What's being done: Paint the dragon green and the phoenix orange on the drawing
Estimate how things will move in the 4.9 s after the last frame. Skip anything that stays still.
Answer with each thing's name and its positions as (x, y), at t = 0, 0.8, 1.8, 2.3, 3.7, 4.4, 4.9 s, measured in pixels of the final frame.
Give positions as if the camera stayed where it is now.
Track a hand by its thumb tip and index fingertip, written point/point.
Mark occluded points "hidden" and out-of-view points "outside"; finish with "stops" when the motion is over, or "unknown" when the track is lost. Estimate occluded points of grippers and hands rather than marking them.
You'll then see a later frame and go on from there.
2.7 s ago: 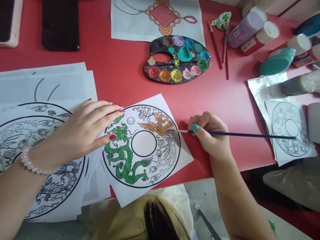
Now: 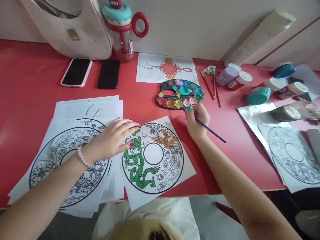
long blue paintbrush: (204, 125) (212, 132) (222, 145) (223, 146) (225, 145) (226, 143) (227, 140)
right hand: (188, 106)/(191, 116) (198, 118)/(194, 127) (193, 135)/(204, 147) (194, 136)/(205, 148) (194, 134)/(205, 146) stops

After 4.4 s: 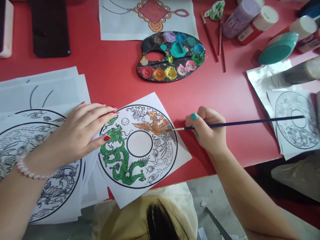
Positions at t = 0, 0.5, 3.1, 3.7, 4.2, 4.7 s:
long blue paintbrush: (236, 123) (238, 119) hidden (212, 77) (203, 72) (204, 66)

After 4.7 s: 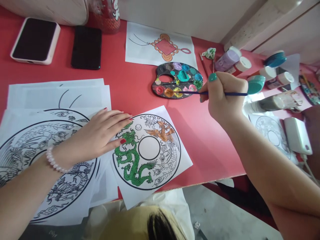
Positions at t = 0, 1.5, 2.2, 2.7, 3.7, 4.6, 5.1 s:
long blue paintbrush: (207, 93) (213, 108) (206, 110) (215, 105) (219, 102) (228, 118) (218, 133)
green dragon and orange phoenix drawing: (149, 148) (149, 148) (125, 158) (135, 155) (148, 150) (148, 150) (146, 148)
left hand: (125, 140)/(135, 120) (125, 141)/(134, 121) (130, 140)/(124, 140) unknown
right hand: (210, 78)/(203, 96) (215, 106)/(206, 105) (211, 100)/(193, 111) (219, 91)/(198, 106) (221, 83)/(197, 106) (246, 99)/(219, 110) (205, 124)/(204, 135)

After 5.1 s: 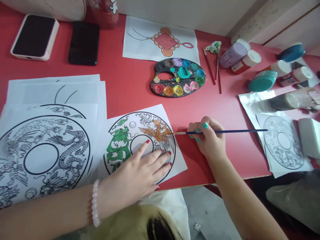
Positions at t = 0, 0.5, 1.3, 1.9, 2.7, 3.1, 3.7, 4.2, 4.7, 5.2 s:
green dragon and orange phoenix drawing: (142, 147) (137, 140) stops
left hand: (160, 184)/(171, 164) (153, 176)/(162, 163) (151, 157)/(157, 143) (139, 138)/(141, 110) (141, 140)/(145, 113) stops
right hand: (202, 122)/(202, 134) (191, 125)/(203, 135) (189, 125)/(201, 136) (189, 126)/(201, 136) (191, 123)/(200, 133) (191, 122)/(201, 133) (192, 122)/(201, 133) (191, 123)/(201, 134) stops

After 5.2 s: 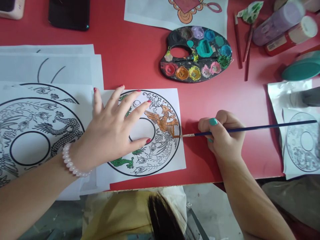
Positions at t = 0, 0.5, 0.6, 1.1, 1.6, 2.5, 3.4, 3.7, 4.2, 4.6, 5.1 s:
right hand: (209, 119)/(221, 134) (208, 120)/(219, 133) (209, 119)/(218, 132) (212, 115)/(220, 128) (213, 114)/(222, 130) (213, 113)/(222, 128) (212, 114)/(223, 130) (211, 115)/(222, 131) (211, 116)/(224, 132) (210, 119)/(223, 135) (208, 121)/(222, 136)

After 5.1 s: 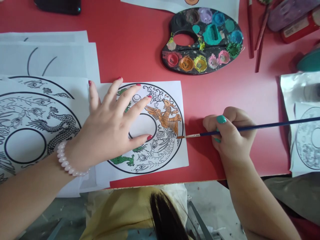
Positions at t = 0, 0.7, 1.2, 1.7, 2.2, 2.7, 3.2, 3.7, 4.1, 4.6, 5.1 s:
long blue paintbrush: (253, 127) (252, 126) (251, 128) (252, 124) (254, 123) (261, 123) (253, 122) (244, 127) (238, 127) stops
right hand: (215, 117)/(230, 133) (215, 115)/(230, 132) (215, 116)/(230, 132) (221, 109)/(231, 127) (224, 107)/(230, 122) (223, 107)/(232, 124) (227, 106)/(232, 123) (219, 115)/(226, 129) (214, 116)/(222, 129) (216, 115)/(223, 128) (216, 114)/(223, 127)

